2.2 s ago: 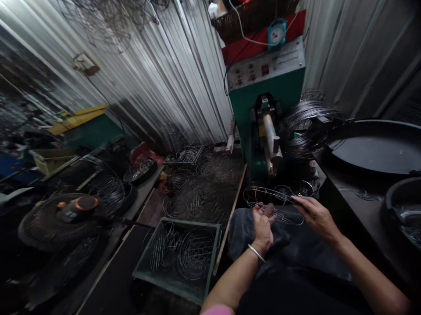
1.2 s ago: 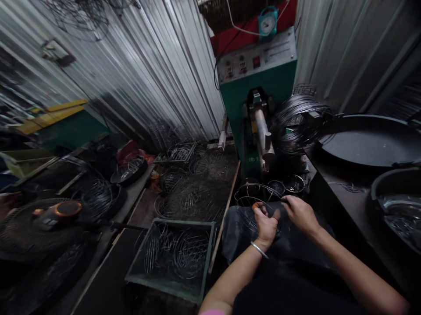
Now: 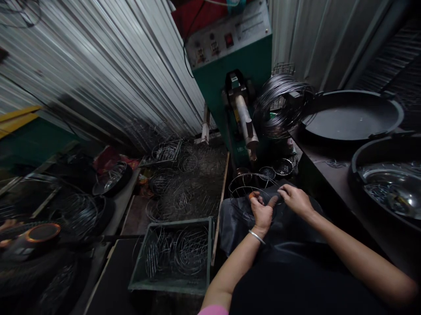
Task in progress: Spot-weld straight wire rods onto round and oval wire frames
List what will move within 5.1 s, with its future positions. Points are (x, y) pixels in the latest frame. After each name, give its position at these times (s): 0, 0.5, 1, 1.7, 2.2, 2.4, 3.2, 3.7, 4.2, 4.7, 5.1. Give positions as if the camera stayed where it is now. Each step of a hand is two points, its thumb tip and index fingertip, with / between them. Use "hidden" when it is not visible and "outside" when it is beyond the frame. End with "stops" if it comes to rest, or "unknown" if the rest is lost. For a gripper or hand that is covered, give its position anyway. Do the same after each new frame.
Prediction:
oval wire rack frame: (253, 194) (253, 194) (254, 194) (254, 192) (259, 197) (258, 198) (257, 197) (253, 192) (258, 199) (264, 202) (277, 204)
left hand: (275, 198)/(260, 194) (276, 198)/(260, 195) (275, 198)/(260, 194) (274, 196)/(260, 194) (276, 198)/(264, 197) (276, 199)/(263, 198) (272, 196)/(259, 197) (248, 188)/(244, 193) (252, 200)/(249, 192) (256, 198)/(254, 196) (269, 202)/(265, 199)
right hand: (280, 191)/(278, 193) (280, 192)/(277, 191) (279, 192)/(278, 191) (279, 191)/(277, 191) (281, 190)/(279, 192) (282, 191)/(280, 192) (279, 190)/(276, 189) (274, 187)/(267, 180) (272, 190)/(262, 187) (320, 215)/(316, 201) outside

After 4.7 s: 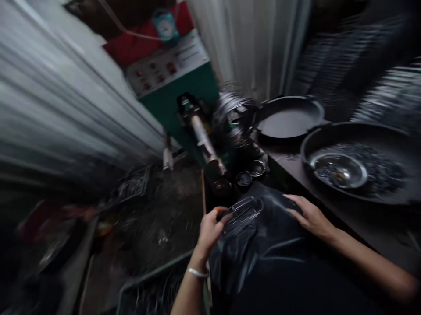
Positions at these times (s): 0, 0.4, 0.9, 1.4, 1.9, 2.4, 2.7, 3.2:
oval wire rack frame: (241, 214) (252, 213) (256, 210) (254, 207) (253, 206) (245, 207) (246, 210) (248, 214)
dark-handled pliers: (341, 179) (341, 179) (341, 179) (397, 180) (321, 219) (268, 225) (264, 219) (260, 220)
left hand: (232, 213)/(230, 211) (243, 214)/(240, 212) (249, 214)/(242, 211) (245, 208)/(237, 205) (247, 211)/(241, 208) (240, 217)/(234, 212) (243, 220)/(239, 214) (248, 224)/(242, 217)
right hand: (290, 210)/(285, 198) (395, 233)/(397, 234) (362, 188)/(363, 187) (394, 168)/(385, 178) (327, 229)/(312, 226) (271, 232)/(268, 237) (269, 225)/(266, 230) (263, 225)/(262, 230)

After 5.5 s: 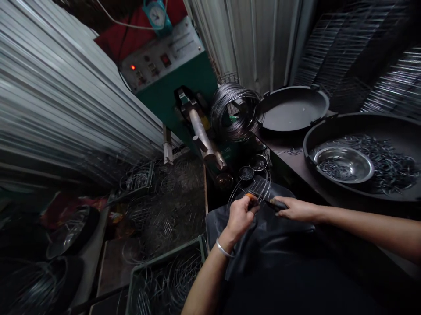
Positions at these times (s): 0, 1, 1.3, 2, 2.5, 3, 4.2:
dark-handled pliers: (274, 205) (265, 211) (286, 206) (368, 225) (380, 227) (380, 227) hidden
strip of sandpaper: hidden hidden hidden hidden hidden (405, 222) (420, 203)
right hand: (276, 214)/(271, 208) (267, 219)/(265, 208) (282, 215)/(283, 208) (356, 220)/(367, 217) (388, 224)/(388, 219) (411, 233)/(397, 225) (418, 217)/(416, 211)

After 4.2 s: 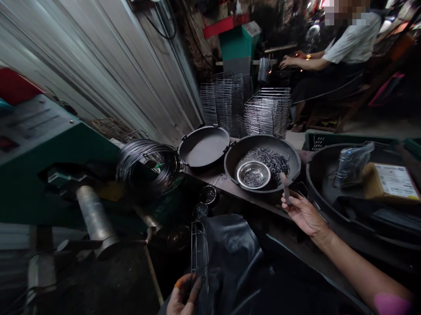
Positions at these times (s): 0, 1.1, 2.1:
strip of sandpaper: (285, 186) (295, 186) (292, 195)
right hand: (288, 197)/(287, 192) (287, 197)/(293, 192) (286, 205)/(295, 202)

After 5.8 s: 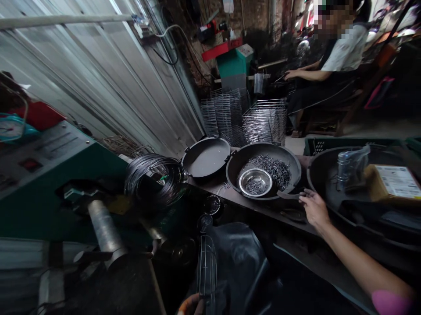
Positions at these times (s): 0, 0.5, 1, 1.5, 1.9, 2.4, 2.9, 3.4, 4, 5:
oval wire rack frame: hidden hidden hidden (174, 306) (174, 306) (173, 309) (174, 309) (175, 308) (182, 307) (185, 310)
strip of sandpaper: (289, 195) (298, 207) (292, 209) hidden hidden hidden hidden hidden hidden hidden
right hand: (299, 195)/(305, 191) (307, 207)/(316, 210) (283, 224)/(282, 220) (188, 271)/(189, 266) (164, 287)/(162, 290) (161, 307)/(159, 305) (164, 308)/(164, 302) (166, 301)/(165, 300) (171, 299)/(175, 299) (178, 298)/(182, 294)

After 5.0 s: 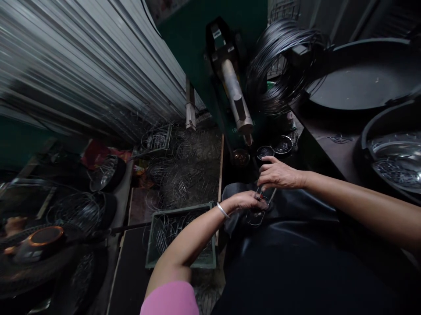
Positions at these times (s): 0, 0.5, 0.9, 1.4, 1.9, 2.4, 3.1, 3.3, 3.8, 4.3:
oval wire rack frame: (261, 198) (263, 198) (264, 197) (261, 190) (261, 186) (256, 192) (261, 192) (258, 185) (254, 170) (255, 155)
left hand: (273, 210)/(265, 207) (272, 211)/(268, 209) (276, 212)/(265, 211) (261, 197)/(251, 193) (251, 180)/(248, 177) (252, 192)/(251, 184) (254, 190)/(251, 186) (252, 180)/(249, 175) (244, 158)/(242, 154) (246, 147)/(243, 146)
right hand: (261, 189)/(260, 188) (264, 189)/(263, 188) (262, 188)/(261, 185) (258, 179)/(256, 177) (263, 172)/(262, 170) (264, 179)/(264, 175) (267, 182)/(267, 179) (269, 174)/(268, 169) (258, 152)/(258, 152) (257, 140)/(258, 140)

